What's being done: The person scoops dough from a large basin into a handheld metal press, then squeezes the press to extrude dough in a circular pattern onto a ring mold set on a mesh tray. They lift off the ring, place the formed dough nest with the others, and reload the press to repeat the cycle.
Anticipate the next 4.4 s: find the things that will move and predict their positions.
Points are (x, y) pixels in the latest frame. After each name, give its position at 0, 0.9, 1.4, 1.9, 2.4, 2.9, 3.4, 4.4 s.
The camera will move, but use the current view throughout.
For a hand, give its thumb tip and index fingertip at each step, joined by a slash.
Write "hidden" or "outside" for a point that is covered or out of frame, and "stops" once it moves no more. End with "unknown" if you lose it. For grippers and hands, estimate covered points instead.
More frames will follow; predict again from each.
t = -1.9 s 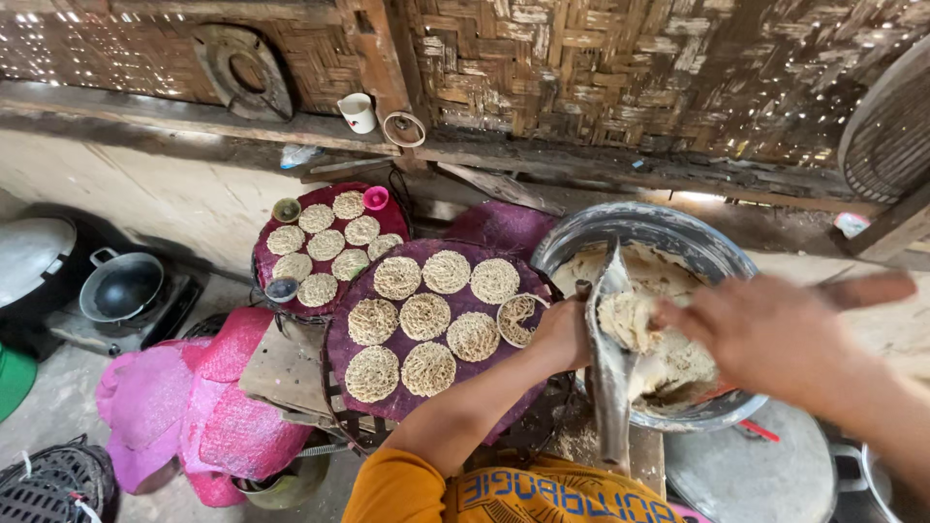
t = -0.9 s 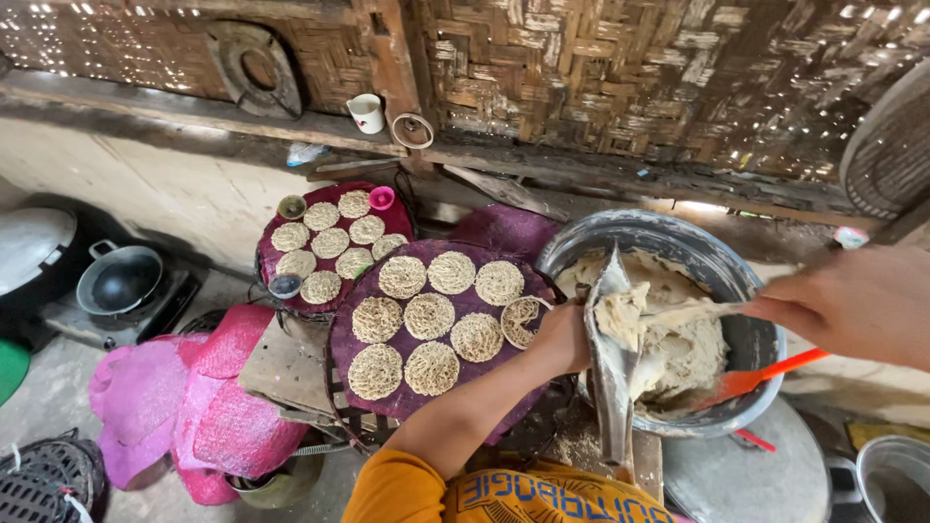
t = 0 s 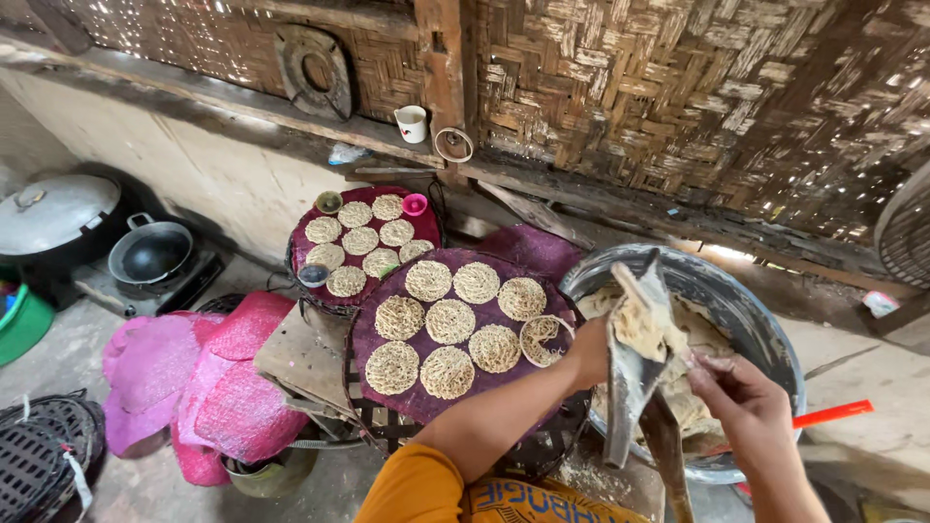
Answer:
dough press barrel with wooden handles: (634, 349) (632, 353) (642, 354) (522, 287) (523, 346) (536, 349) (539, 350) (595, 312)
wooden dough press plunger: (663, 421) (657, 404) (613, 420) (601, 380) (651, 363) (603, 345) (583, 344) (641, 285)
wooden dough spatula: (676, 337) (704, 339) (728, 349) (744, 397) hidden hidden hidden (731, 457)
left hand: (645, 353)/(640, 315) (631, 358)/(619, 318) (619, 360)/(616, 334) (562, 295)/(561, 279) (540, 378)/(547, 290) (548, 379)/(544, 336) (553, 381)/(543, 340) (519, 188)/(545, 164)
right hand: (700, 381)/(698, 365) (718, 365)/(738, 360) (743, 375)/(761, 366) (752, 398)/(772, 380) (678, 403)/(621, 351) (603, 420)/(627, 332) (590, 421)/(607, 326) (698, 331)/(641, 327)

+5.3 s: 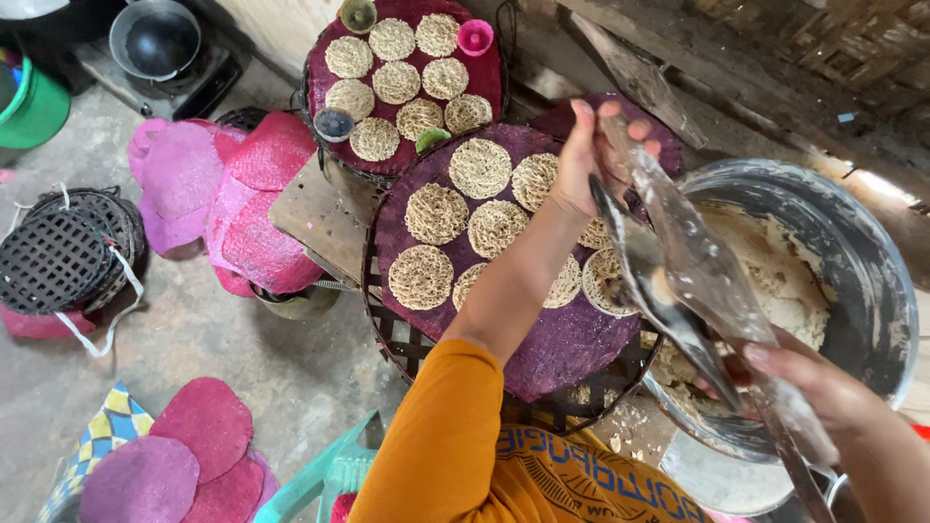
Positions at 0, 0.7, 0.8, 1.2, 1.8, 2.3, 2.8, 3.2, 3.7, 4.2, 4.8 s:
dough press barrel with wooden handles: (651, 291) (671, 269) (698, 255) (531, 225) (341, 336) (325, 342) (334, 343) (337, 347) (553, 288) (462, 355) (417, 338)
wooden dough press plunger: (705, 273) (749, 261) (781, 240) (575, 232) (272, 328) (252, 341) (263, 344) (265, 347) (626, 292) (387, 304) (329, 328)
white ring mold: (610, 282) (610, 282) (610, 282) (624, 279) (615, 272) (610, 293) (549, 339) (544, 335) (532, 363) (544, 330) (586, 325)
left hand: (574, 88)/(616, 103) (554, 40)/(669, 25) (580, 45)/(697, 63) (562, 229)/(575, 192) (356, 314)/(339, 280) (366, 328)/(355, 305) (361, 334)/(356, 319) (359, 339)/(358, 328) (558, 283)/(539, 247) (455, 302)/(463, 238) (426, 310)/(445, 277)
right hand: (754, 360)/(712, 343) (789, 359)/(717, 289) (814, 345)/(725, 264) (668, 274)/(658, 257) (645, 269)/(660, 278) (647, 302)/(651, 297) (586, 333)/(602, 337) (587, 326)/(597, 327) (694, 420)/(593, 340) (583, 331)/(600, 331) (618, 321)/(632, 324)

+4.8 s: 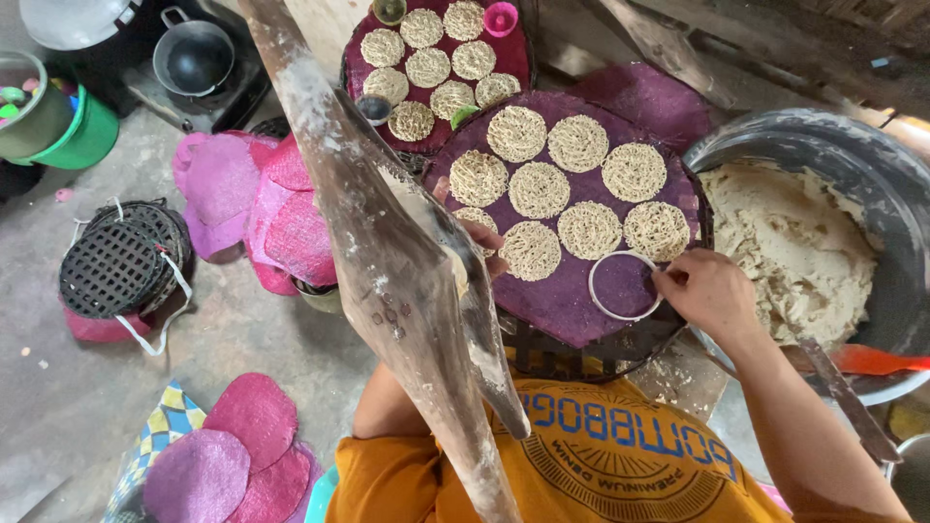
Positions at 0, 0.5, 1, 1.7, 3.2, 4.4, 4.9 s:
dough press barrel with wooden handles: (472, 283) (525, 331) (662, 273) (654, 282) (659, 237) (490, 309) (480, 306)
wooden dough press plunger: (392, 276) (455, 273) (757, 262) (703, 261) (704, 230) (431, 287) (422, 295)
white ring mold: (625, 285) (627, 283) (625, 285) (625, 285) (625, 285) (625, 284) (570, 313)
left hand: (481, 254)/(494, 228) (508, 248)/(512, 235) (581, 104)/(673, 62) (552, 97)/(630, 77) (668, 270)/(681, 238) (480, 272)/(478, 220) (457, 272)/(468, 228)
right hand: (658, 277)/(672, 280) (670, 261)/(691, 257) (826, 336)/(704, 322) (759, 304)/(717, 331) (753, 298)/(719, 285) (660, 279)/(672, 280) (613, 303)/(616, 301)

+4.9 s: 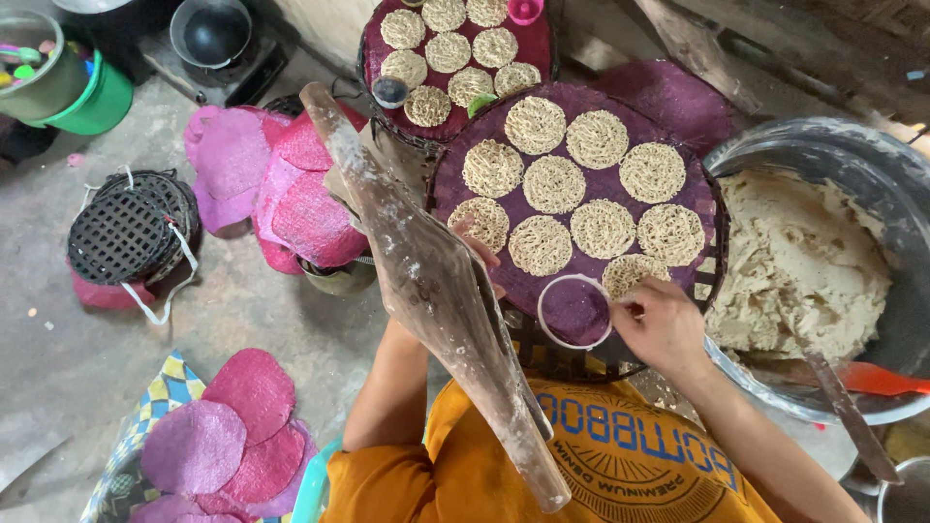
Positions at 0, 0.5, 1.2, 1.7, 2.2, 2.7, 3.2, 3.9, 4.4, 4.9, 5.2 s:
dough press barrel with wooden handles: (487, 298) (476, 301) (601, 295) (588, 296) (593, 288) (691, 189) (762, 269) (417, 201) (408, 217) (408, 209) (406, 226)
wooden dough press plunger: (429, 283) (421, 292) (634, 276) (615, 278) (625, 287) (736, 178) (886, 383) (691, 214) (621, 229) (616, 242) (607, 251)
wooden dough spatula: (843, 407) (843, 407) (843, 407) (843, 407) (843, 407) (843, 407) (843, 407) (823, 373) (813, 356) (870, 313) (811, 318)
left hand: (467, 262)/(480, 219) (445, 263)/(471, 226) (486, 115)/(553, 118) (478, 139)/(527, 141) (504, 143)/(557, 148) (677, 209)/(663, 195) (689, 277)/(702, 258) (488, 225)/(487, 189) (469, 233)/(458, 201) (470, 241)/(460, 210) (469, 254)/(458, 223)
right hand: (620, 304)/(623, 303) (610, 301)/(622, 301) (715, 322)/(686, 359) (680, 323)/(661, 359) (698, 343)/(685, 377) (748, 274)/(734, 262) (923, 345)/outside (843, 263)/(865, 232) (812, 360)/(816, 369) (845, 316)/(833, 298) (753, 305)/(774, 287)

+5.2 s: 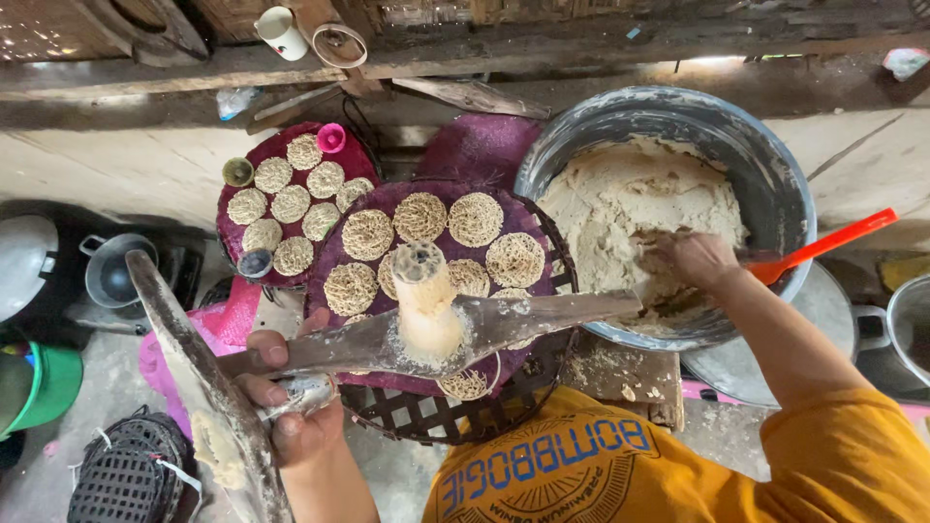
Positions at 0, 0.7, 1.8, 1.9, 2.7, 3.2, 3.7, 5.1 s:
dough press barrel with wooden handles: (218, 429) (506, 307) (611, 261) (615, 261) (564, 238) (628, 262) (553, 225) (572, 208)
wooden dough press plunger: (429, 331) (587, 340) (653, 299) (656, 303) (622, 311) (621, 308) stops
wooden dough spatula: (683, 254) (803, 220) (758, 216) (746, 236) (745, 217) (714, 236) (756, 213) (698, 261)
left hand: (295, 414)/(277, 390) (513, 285)/(531, 279) (598, 261)/(580, 209) (596, 264)/(599, 218) (594, 252)/(577, 213) (607, 272)/(607, 240) (566, 220)/(582, 198) (588, 219)/(557, 172)
right hand: (645, 264)/(654, 238) (826, 245)/(802, 220) (822, 233)/(834, 197) (801, 256)/(810, 232) (788, 230)/(811, 204) (722, 258)/(747, 233) (808, 251)/(825, 220) (706, 271)/(715, 257)

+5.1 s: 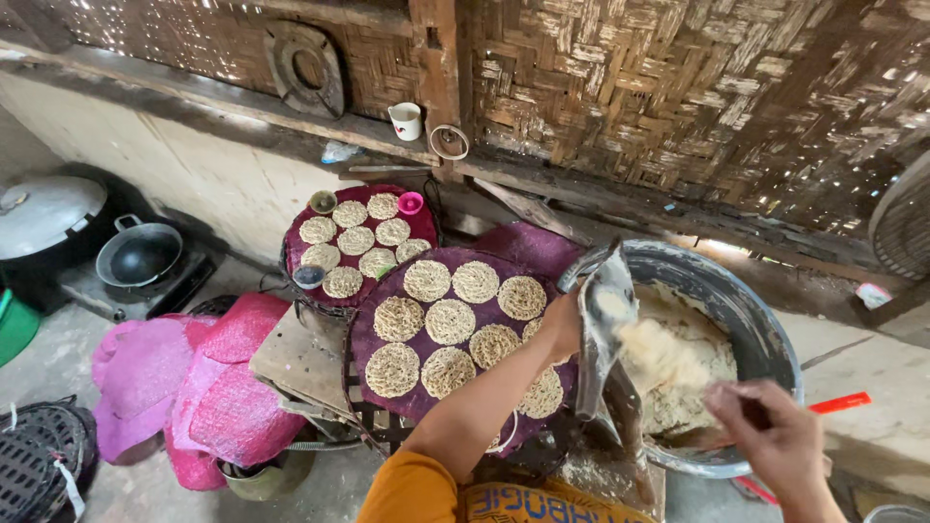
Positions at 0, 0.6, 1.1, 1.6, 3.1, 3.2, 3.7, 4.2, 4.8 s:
dough press barrel with wooden handles: (604, 312) (501, 294) (458, 388) (477, 358) (531, 392) (521, 393) (526, 385) (527, 418) (548, 389)
wooden dough press plunger: (625, 407) (600, 392) (601, 382) (541, 348) (586, 360) (569, 360) (566, 365) (567, 401) (588, 365)
wooden dough spatula: (705, 385) (742, 391) hidden hidden hidden hidden hidden (676, 428) hidden
left hand: (617, 324)/(598, 281) (524, 288)/(537, 257) (461, 413)/(476, 332) (480, 377)/(473, 337) (483, 293)/(485, 241) (455, 283)/(471, 254) (432, 261)/(459, 259) (426, 283)/(457, 289) (422, 276)/(494, 268)
right hand: (713, 392)/(721, 384) (738, 389)/(747, 372) (663, 431)/(581, 376) (540, 427)/(551, 340) (655, 442)/(594, 421) (637, 438)/(586, 419) (632, 437)/(603, 429) (634, 479)/(609, 463) (650, 449)/(634, 424)

